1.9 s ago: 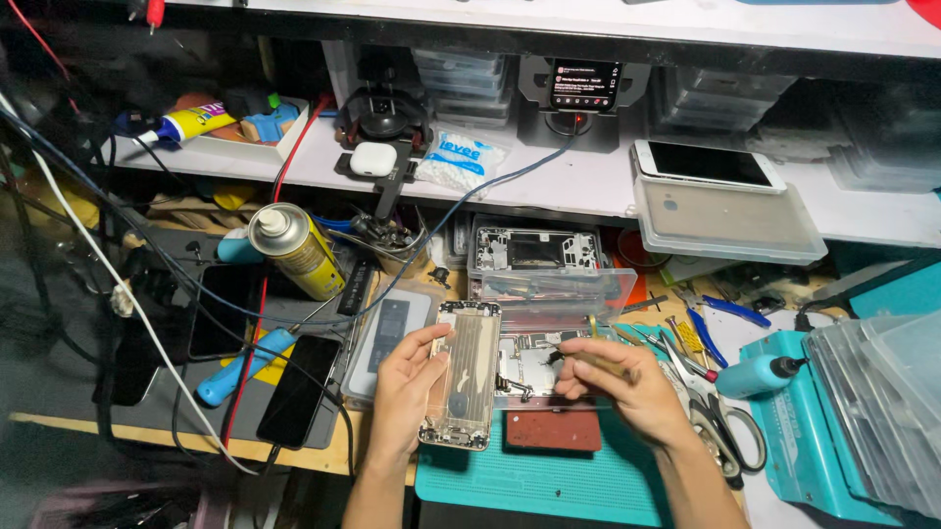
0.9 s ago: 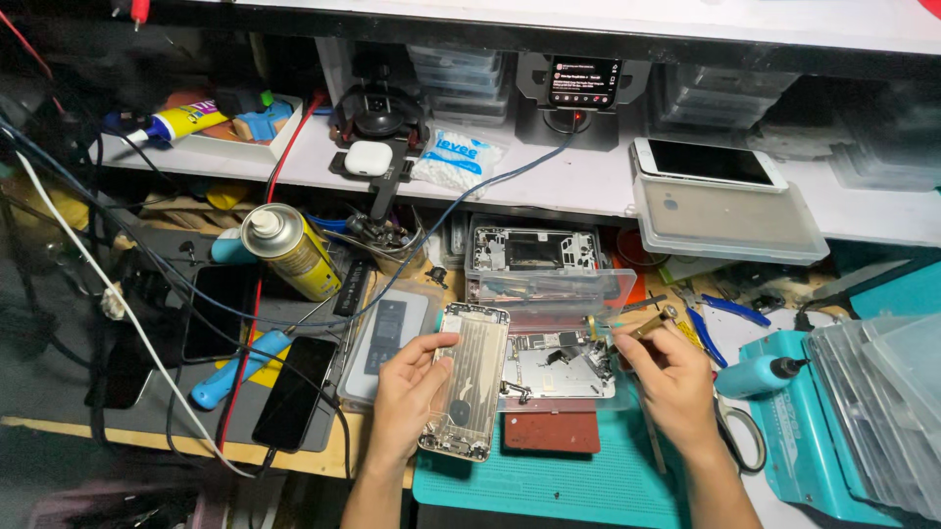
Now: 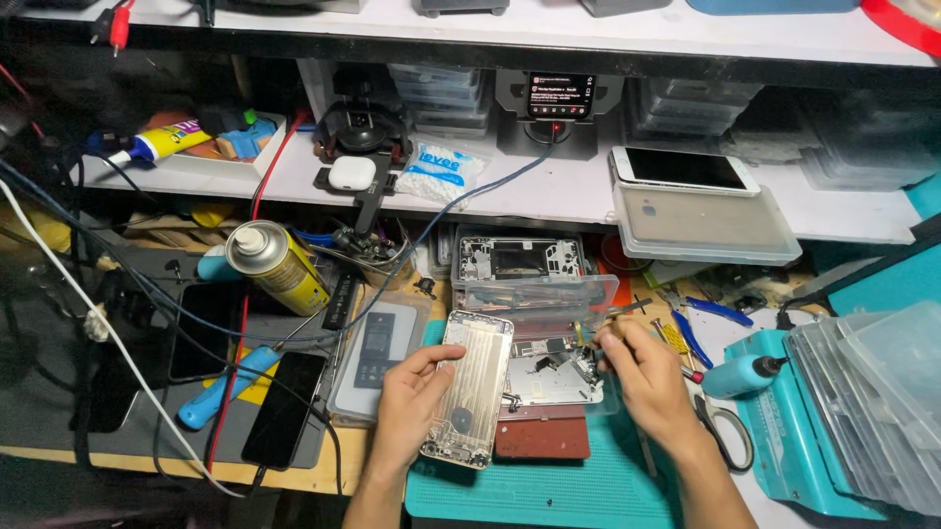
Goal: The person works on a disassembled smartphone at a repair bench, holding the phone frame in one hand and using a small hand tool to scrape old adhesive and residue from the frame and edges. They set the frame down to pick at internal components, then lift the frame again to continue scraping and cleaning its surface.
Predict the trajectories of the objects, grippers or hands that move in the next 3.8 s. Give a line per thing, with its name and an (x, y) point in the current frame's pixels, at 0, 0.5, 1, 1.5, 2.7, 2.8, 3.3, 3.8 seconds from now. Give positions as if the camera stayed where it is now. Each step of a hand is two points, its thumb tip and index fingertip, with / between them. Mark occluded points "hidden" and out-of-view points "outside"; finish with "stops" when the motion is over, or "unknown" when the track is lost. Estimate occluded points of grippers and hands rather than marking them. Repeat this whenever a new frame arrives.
gold smartphone back frame: (469, 388) (440, 389) (439, 389) (437, 391) (456, 381) (452, 372) (462, 348) (467, 368)
small brass-colored hand tool: (612, 331) (581, 347) (572, 348) (537, 357) (601, 323) (601, 324) (593, 332) (617, 327)
left hand: (451, 368)/(461, 352) (422, 371)/(430, 353) (422, 371)/(430, 354) (420, 373)/(428, 355) (437, 368)/(446, 350) (431, 361)/(440, 343) (440, 340)/(448, 326) (446, 354)/(452, 336)
right hand: (608, 336)/(601, 339) (571, 357)/(577, 342) (569, 359)/(569, 346) (542, 367)/(541, 350) (581, 332)/(577, 321) (582, 336)/(579, 324) (576, 340)/(574, 330) (603, 333)/(599, 324)

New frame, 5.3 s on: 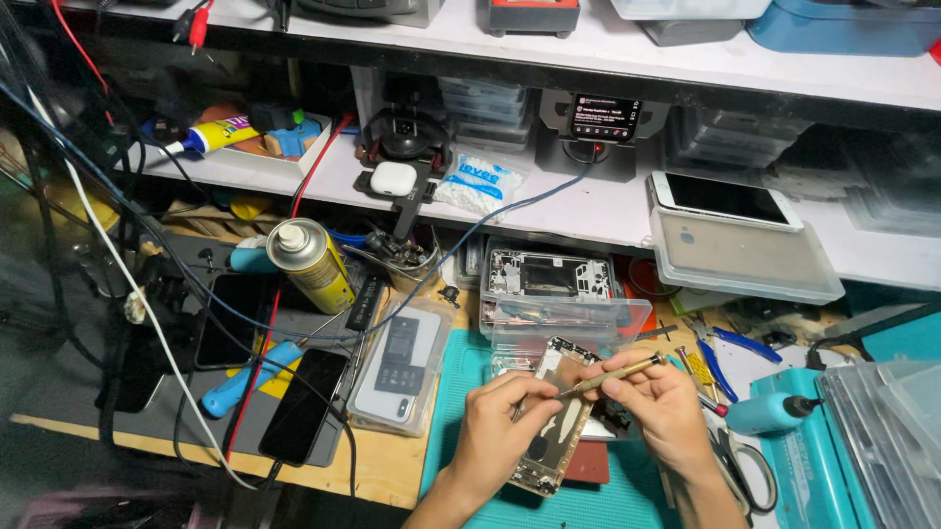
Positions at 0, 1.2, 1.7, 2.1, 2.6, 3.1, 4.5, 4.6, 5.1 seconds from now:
small brass-colored hand tool: (609, 376) (611, 379) (617, 380) (589, 390) (576, 391) stops
left hand: (555, 404)/(548, 390) (552, 401)/(546, 392) (547, 405)/(544, 370) (528, 397)/(523, 347) (525, 396)/(525, 349) (526, 396)/(526, 350) (519, 390)/(525, 351) stops
right hand: (613, 381)/(608, 364) (608, 385)/(606, 369) (612, 388)/(611, 372) (585, 397)/(595, 378) (570, 393)/(575, 384) (571, 392)/(575, 383) (554, 392)/(561, 377) (551, 397)/(561, 379) (557, 386)/(567, 372)

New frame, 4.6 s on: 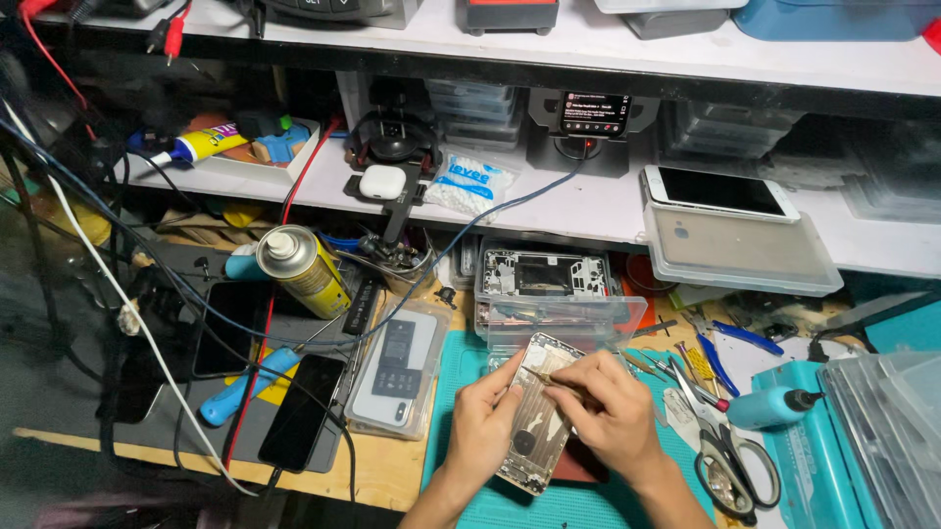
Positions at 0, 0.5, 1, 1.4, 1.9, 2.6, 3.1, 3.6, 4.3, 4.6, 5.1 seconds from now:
gold smartphone back frame: (540, 414) (544, 414) (556, 408) (558, 412) (556, 410) (555, 408) (544, 401) (479, 402) (472, 393) (477, 390) (484, 395)
small brass-colored hand tool: (565, 386) (570, 385) (583, 382) (585, 385) (586, 385) (581, 380) (585, 376) (600, 377) (624, 360) (628, 352) (612, 346)
left hand: (519, 387)/(526, 350) (524, 385)/(531, 348) (537, 373)/(544, 341) (543, 369)/(549, 343) (545, 370)/(553, 343) (542, 366)/(547, 339) (529, 367)/(533, 342) (459, 371)/(464, 345) (451, 362)/(455, 337) (458, 360)/(461, 335) (464, 364)/(469, 338)
right hand: (551, 395)/(560, 377) (556, 384)/(566, 370) (568, 381)/(580, 369) (568, 381)/(580, 371) (568, 389)/(584, 369) (567, 383)/(575, 371) (579, 382)/(585, 367) (603, 377)/(588, 366) (614, 365)/(601, 342) (614, 358)/(605, 346) (600, 351)/(595, 348)

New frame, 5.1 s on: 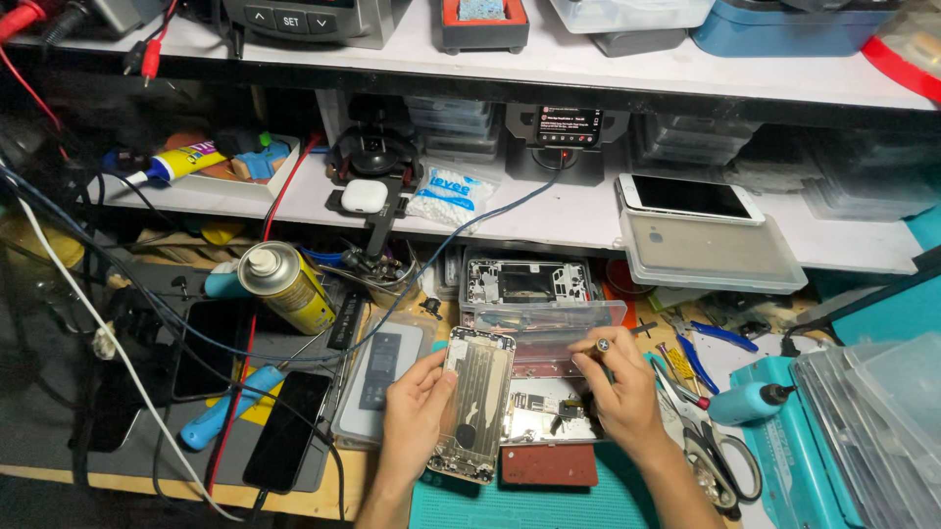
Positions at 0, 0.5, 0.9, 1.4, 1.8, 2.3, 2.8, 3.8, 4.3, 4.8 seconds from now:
gold smartphone back frame: (472, 406) (474, 407) (500, 414) (544, 417) (543, 417) (540, 421) (536, 423) (530, 415) stops
small brass-colored hand tool: (595, 350) (585, 353) (609, 366) (602, 379) (598, 381) (594, 387) (592, 386) (592, 393) (588, 392) (562, 395)
left hand: (451, 375)/(455, 349) (453, 383)/(446, 346) (494, 395)/(491, 381) (541, 400)/(536, 389) (538, 399)/(533, 395) (537, 401)/(533, 401) (535, 414)/(531, 395) (509, 390)/(515, 362) stops
right hand: (583, 356)/(579, 353) (569, 361)/(568, 356) (603, 373)/(598, 358) (607, 389)/(604, 371) (604, 391)/(599, 373) (598, 397)/(594, 379) (599, 395)/(597, 377) (582, 400)/(574, 375) (572, 395)/(572, 372) (557, 401)/(558, 380)

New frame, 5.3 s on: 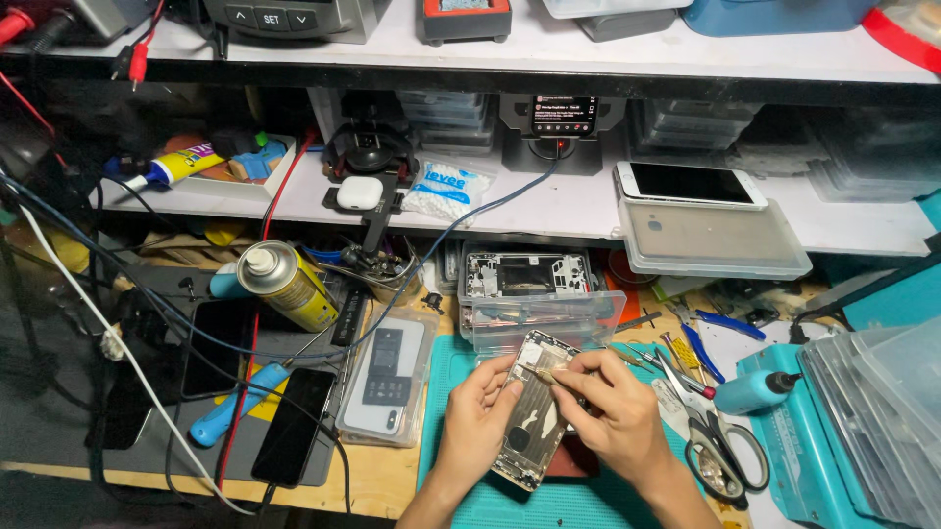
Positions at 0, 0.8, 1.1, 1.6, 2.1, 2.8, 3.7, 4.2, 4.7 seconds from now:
gold smartphone back frame: (532, 411) (544, 412) (552, 414) (557, 418) (555, 415) (553, 408) stops
left hand: (519, 386)/(521, 359) (525, 379)/(527, 353) (538, 375)/(538, 356) (542, 372)/(546, 366) (540, 369)/(543, 357) (536, 364)/(539, 357) stops
right hand: (557, 391)/(559, 371) (554, 392)/(557, 375) (562, 390)/(571, 375) (571, 391)/(580, 376) (569, 384)/(578, 367) (562, 388)/(572, 367) (555, 382)/(566, 367) stops

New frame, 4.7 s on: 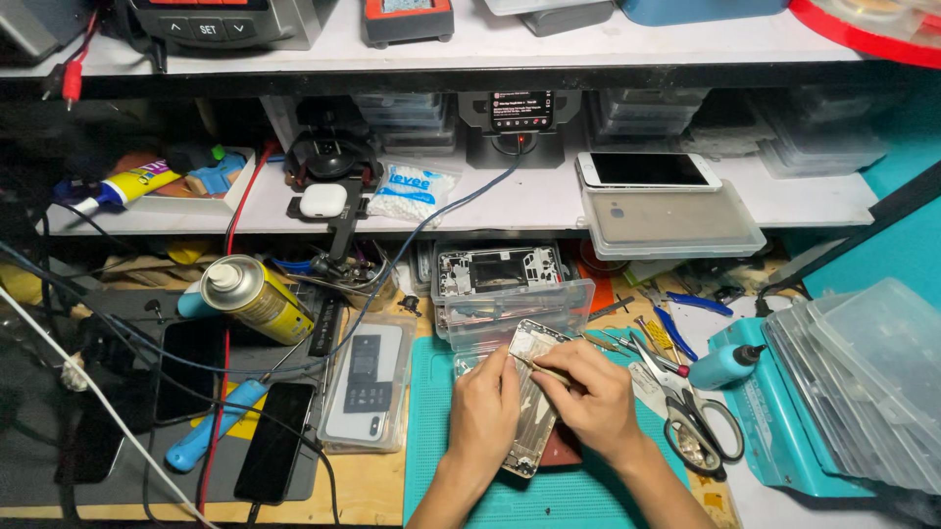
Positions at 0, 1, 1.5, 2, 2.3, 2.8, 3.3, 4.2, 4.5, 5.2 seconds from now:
gold smartphone back frame: (534, 398) (531, 397) (515, 392) (522, 394) (524, 394) (528, 408) (536, 415) (456, 362) (404, 353) (445, 365)
small brass-colored hand tool: (551, 373) (547, 372) (565, 359) (591, 354) (592, 351) (597, 349) (595, 345) (559, 303) (601, 340) (573, 351)
left hand: (510, 360)/(514, 351) (508, 362)/(512, 345) (492, 362)/(499, 342) (495, 362)/(498, 339) (491, 362)/(492, 341) (494, 373)/(498, 354) (488, 382)/(500, 368) (415, 380)/(429, 363) (400, 386)/(398, 353) (433, 397)/(431, 359)
right hand: (538, 376)/(541, 359) (537, 375)/(538, 360) (557, 368)/(559, 348) (566, 356)/(559, 355) (570, 354)/(562, 362) (574, 354)/(568, 374) (578, 347)/(566, 363) (542, 309)/(544, 333) (579, 343)/(602, 357) (554, 358)/(558, 356)

